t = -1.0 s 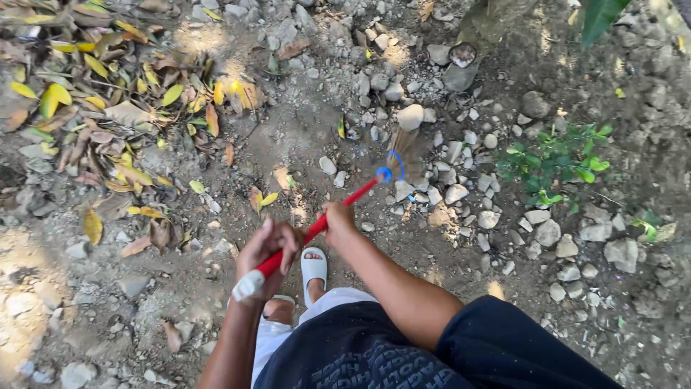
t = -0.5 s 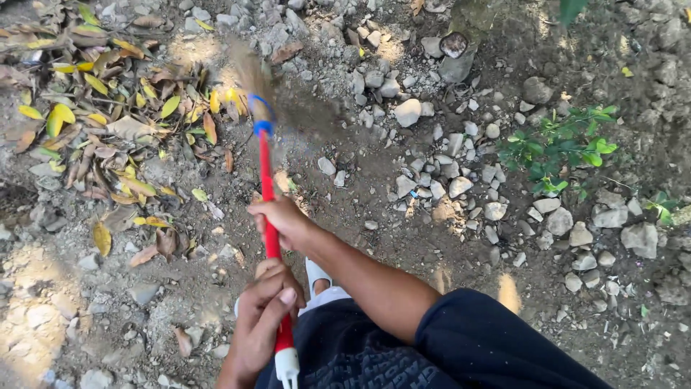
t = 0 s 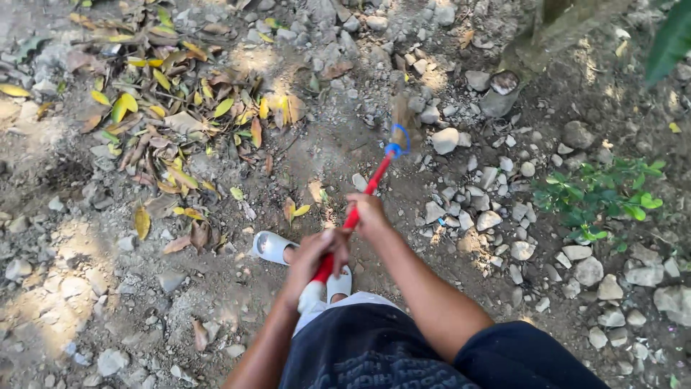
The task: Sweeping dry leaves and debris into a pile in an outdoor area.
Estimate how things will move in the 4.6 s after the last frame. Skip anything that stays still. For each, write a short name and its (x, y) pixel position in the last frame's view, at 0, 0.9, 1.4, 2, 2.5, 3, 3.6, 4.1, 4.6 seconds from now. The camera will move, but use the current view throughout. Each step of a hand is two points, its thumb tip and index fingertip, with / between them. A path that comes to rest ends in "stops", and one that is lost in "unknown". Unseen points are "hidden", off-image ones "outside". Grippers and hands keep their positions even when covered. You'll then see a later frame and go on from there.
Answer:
red-handled stick broom: (374, 182) (242, 63) outside (300, 3) outside outside outside outside outside
left hand: (329, 231)/(345, 255) (152, 91)/(192, 140) (245, 32)/(234, 54) outside outside outside outside outside outside
right hand: (349, 196)/(354, 196) (240, 95)/(249, 103) (191, 37)/(203, 38) (287, 60)/(289, 60) outside outside outside outside outside

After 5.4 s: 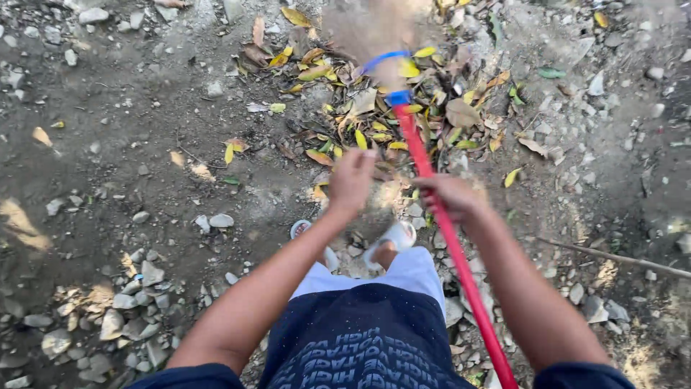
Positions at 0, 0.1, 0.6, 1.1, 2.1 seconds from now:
red-handled stick broom: (421, 160) (368, 177) (500, 213) (631, 145) (614, 233)
pile of dry leaves: (383, 97) (383, 97) (440, 98) (500, 102) (549, 106)
left hand: (373, 151)/(375, 157) (343, 161)/(345, 164) (405, 194)/(401, 199) (479, 193)/(467, 193) (436, 223)/(428, 226)
right hand: (415, 181)/(423, 185) (372, 200)/(374, 202) (506, 224)/(498, 214) (623, 159)/(620, 155) (628, 252)/(618, 238)

